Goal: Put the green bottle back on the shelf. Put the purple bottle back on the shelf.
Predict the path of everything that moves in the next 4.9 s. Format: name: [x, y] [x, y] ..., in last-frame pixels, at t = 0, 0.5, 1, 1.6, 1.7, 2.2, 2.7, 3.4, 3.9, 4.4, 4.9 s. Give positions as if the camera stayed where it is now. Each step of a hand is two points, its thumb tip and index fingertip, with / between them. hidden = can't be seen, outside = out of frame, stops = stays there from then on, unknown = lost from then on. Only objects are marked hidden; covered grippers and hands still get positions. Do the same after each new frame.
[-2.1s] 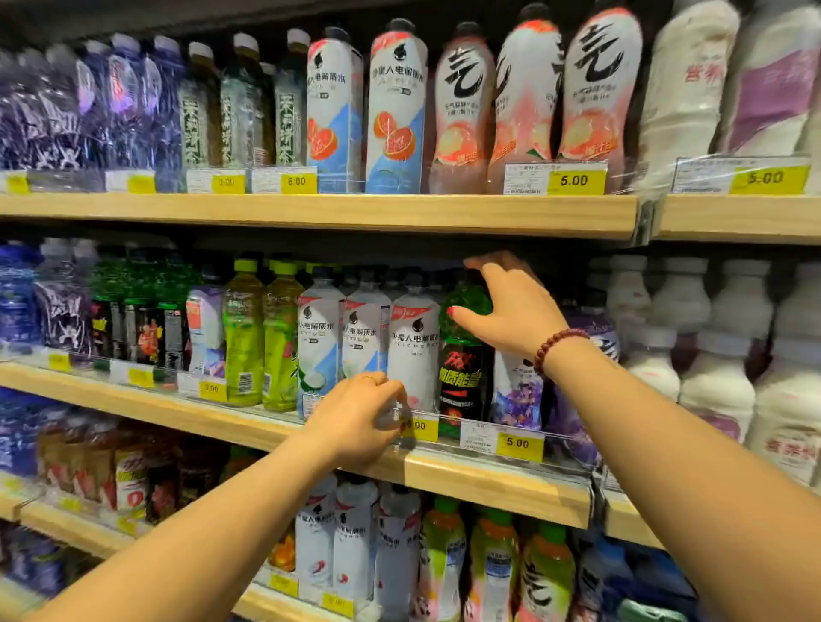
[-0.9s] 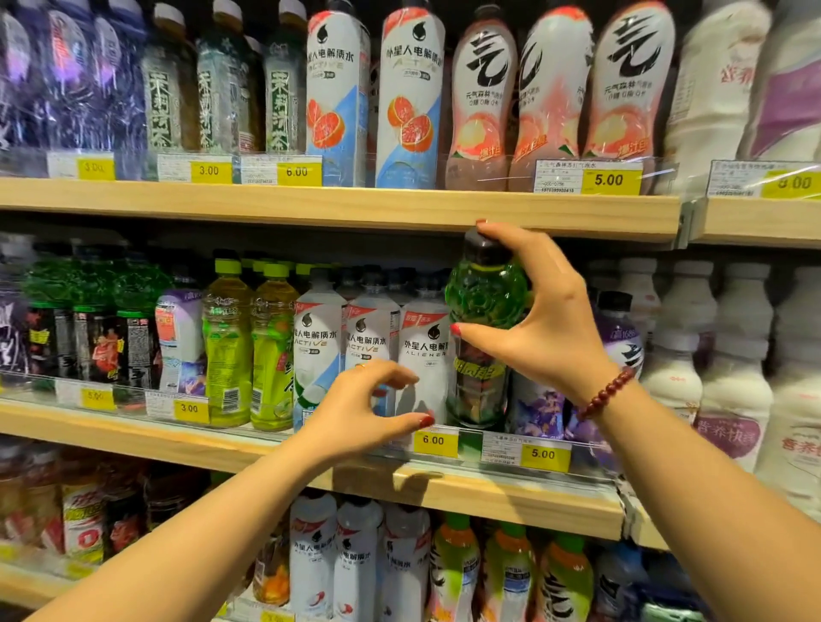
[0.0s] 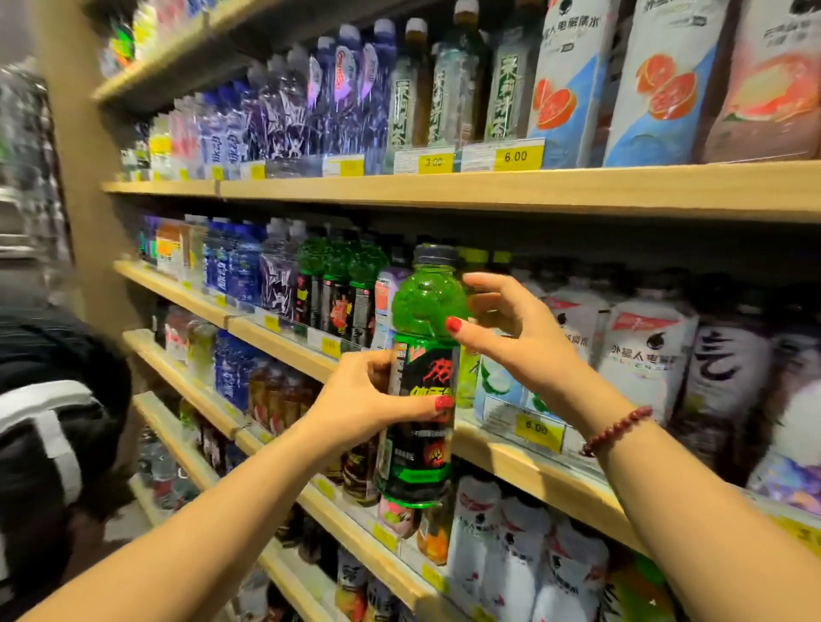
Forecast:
green energy drink bottle with black label: [423, 378] [319, 286] [308, 257] [329, 268] [330, 271] [342, 277] [363, 292] stops
purple and white drink bottle: [389, 305] [389, 305] [389, 305] [389, 305] [389, 305] [389, 305] [389, 305] [389, 305] [389, 305] [387, 306] [358, 304]
left hand: [451, 399]/[444, 366] [339, 315]/[329, 289] [324, 282]/[323, 263] [340, 289]/[335, 281] [346, 291]/[333, 286] [359, 298]/[346, 291] [366, 310]/[360, 289] [361, 310]/[354, 289] [350, 344]/[348, 324] [351, 344]/[339, 340] [350, 344]/[337, 340]
right hand: [447, 329]/[456, 282] [404, 382]/[423, 361] [404, 371]/[429, 376] [405, 371]/[433, 378] [405, 371]/[434, 379] [407, 371]/[435, 379] [408, 373]/[436, 379] [407, 373]/[437, 379] [371, 308]/[392, 297] [369, 295]/[403, 239] [346, 309]/[358, 242]

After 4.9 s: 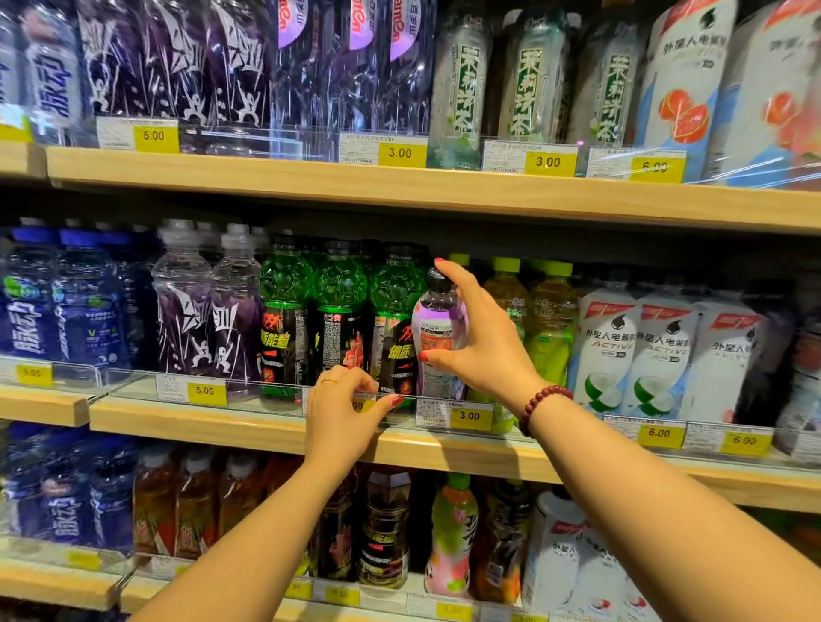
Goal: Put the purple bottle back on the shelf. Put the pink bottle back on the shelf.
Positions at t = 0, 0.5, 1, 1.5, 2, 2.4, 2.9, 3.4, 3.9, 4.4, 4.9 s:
purple and white drink bottle: [440, 344] [564, 300] [805, 356] outside [774, 360] [770, 364] [771, 365] [772, 363] [773, 371] stops
left hand: [396, 395]/[376, 395] [465, 403]/[451, 385] [642, 430]/[619, 411] [646, 422]/[632, 418] [650, 420]/[634, 416] [651, 420]/[631, 416] [650, 421]/[632, 416] [650, 439]/[632, 410] [594, 558]/[575, 500] outside/[471, 582] [420, 609]/[411, 556]
right hand: [418, 353]/[436, 260] [551, 286]/[608, 189] [811, 345]/outside outside [770, 354]/[790, 308] [772, 364]/[793, 307] [775, 356]/[807, 306] [785, 383]/[814, 325] [763, 590]/[746, 516] outside/[593, 566] [460, 564]/[478, 515]

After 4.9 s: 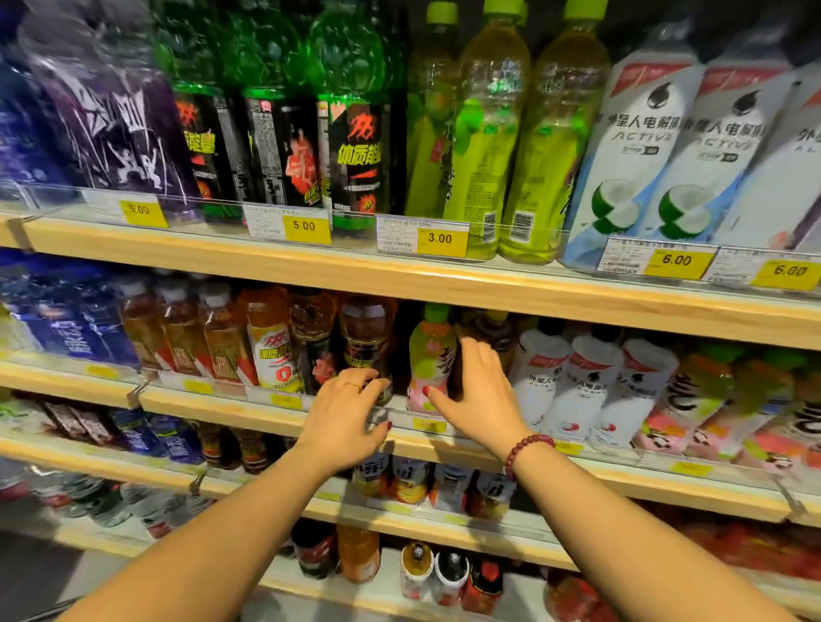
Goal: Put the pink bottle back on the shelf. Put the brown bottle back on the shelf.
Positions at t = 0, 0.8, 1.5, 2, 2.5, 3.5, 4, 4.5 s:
pink and green bottle with green cap: [431, 359] [446, 369] [727, 472] [749, 423] [720, 400] [687, 399] [685, 397] [681, 405]
left hand: [389, 421]/[386, 379] [389, 440]/[397, 401] [585, 484]/[582, 444] [601, 463]/[591, 440] [595, 456]/[589, 440] [599, 447]/[591, 448] [601, 442]/[591, 441] [533, 459]/[517, 442]
right hand: [427, 387]/[453, 347] [424, 377]/[460, 344] [711, 476]/[755, 426] [743, 428]/[796, 378] [709, 400]/[753, 382] [689, 388]/[744, 411] [701, 396]/[739, 411] [621, 483]/[617, 443]

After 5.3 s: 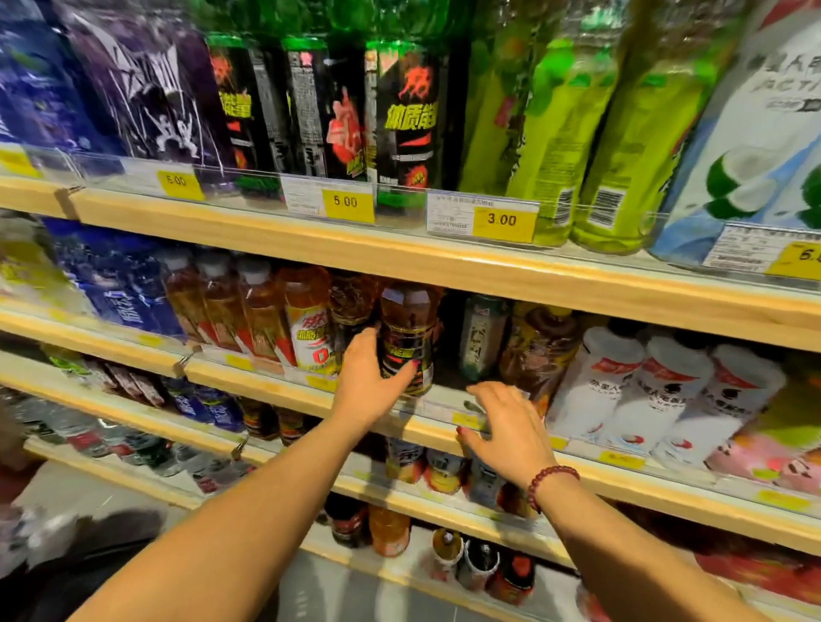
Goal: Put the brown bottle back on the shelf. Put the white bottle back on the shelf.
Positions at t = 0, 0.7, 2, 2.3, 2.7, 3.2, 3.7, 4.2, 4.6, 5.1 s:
brown drink bottle with black cap: [408, 336] [410, 333] [317, 501] [323, 476] [336, 441] [346, 435] [355, 428] stops
left hand: [414, 359]/[382, 330] [430, 350]/[387, 350] [357, 520]/[310, 503] [356, 493]/[313, 478] [362, 467]/[333, 448] [367, 462]/[338, 429] [371, 449]/[342, 446] [371, 449]/[355, 439] [377, 491]/[366, 469] [446, 517]/[438, 491]
right hand: [458, 423]/[465, 382] [463, 408]/[462, 414] [475, 555]/[473, 514] [470, 542]/[476, 502] [456, 510]/[465, 504] [456, 501]/[469, 507] [457, 500]/[467, 506] [456, 501]/[468, 507] [458, 533]/[464, 506] [513, 610]/[518, 573]

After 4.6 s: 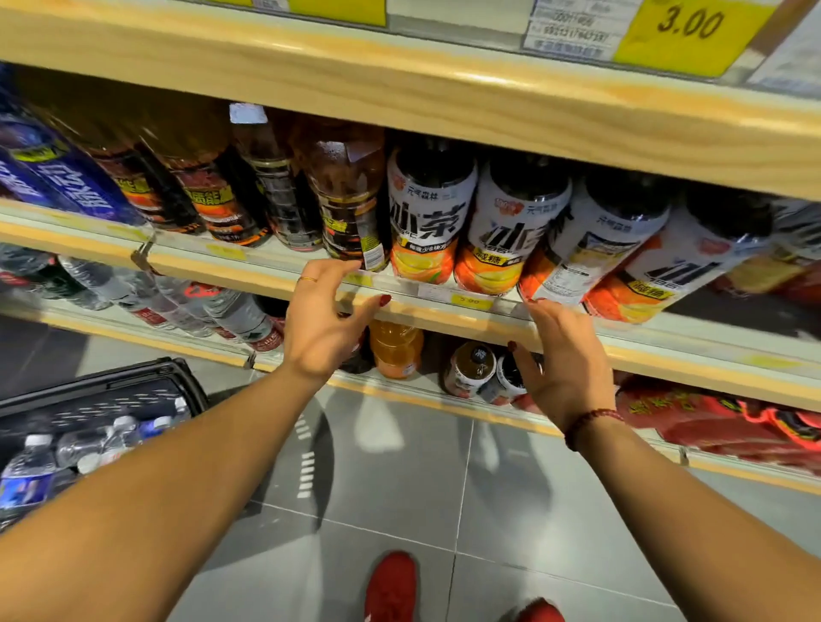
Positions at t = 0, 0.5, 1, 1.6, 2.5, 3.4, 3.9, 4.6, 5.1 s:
white and pink iced tea bottle with amber tea: [468, 369] [468, 369] [468, 369] [466, 374] [467, 386] [776, 391] outside [759, 280] [759, 279]
left hand: [384, 296]/[361, 265] [505, 328]/[489, 291] [523, 313]/[488, 296] [517, 313]/[488, 294] [516, 308]/[490, 294] [625, 324]/[613, 327] stops
right hand: [520, 348]/[528, 312] [597, 439]/[607, 395] [493, 401]/[500, 361] [454, 384]/[473, 349] [461, 404]/[464, 366] outside outside [778, 278]/outside [731, 306]/[757, 303]

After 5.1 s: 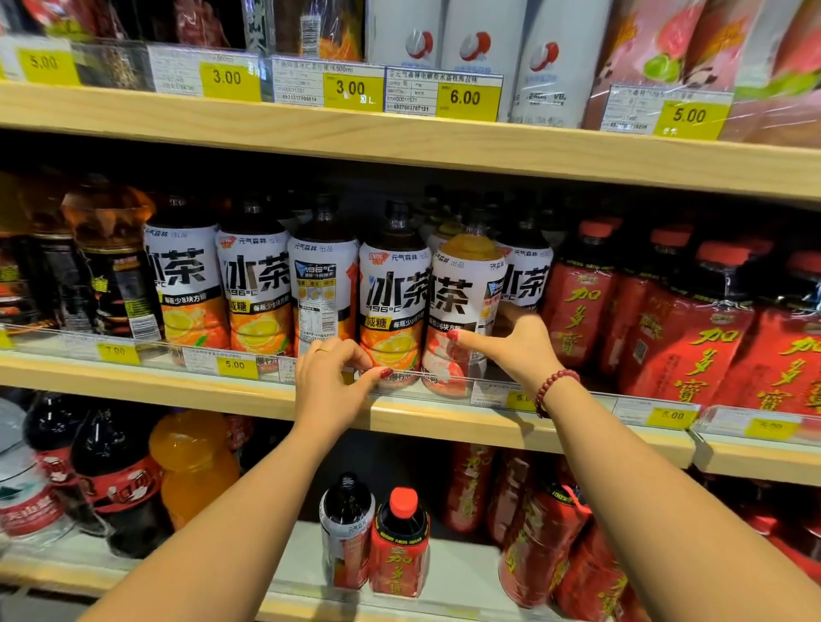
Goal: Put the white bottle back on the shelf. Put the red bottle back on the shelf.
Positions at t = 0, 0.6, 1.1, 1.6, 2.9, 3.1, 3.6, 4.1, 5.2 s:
white and red-orange iced tea bottle with dark tea: [346, 531] [346, 531] [346, 531] [341, 528] [435, 476] [514, 412] [604, 319] [575, 300] [537, 314]
left hand: [385, 368]/[371, 372] [350, 373]/[344, 365] [341, 377]/[324, 361] [340, 374]/[322, 363] [351, 379]/[338, 357] [412, 384]/[401, 366] [442, 378]/[428, 377] stops
right hand: [453, 334]/[478, 334] [460, 373]/[485, 340] [338, 512]/[363, 471] [329, 510]/[342, 483] [462, 375]/[458, 372] [550, 302]/[545, 312] [643, 206]/[667, 240] [624, 208]/[629, 213] [517, 335]/[551, 331]

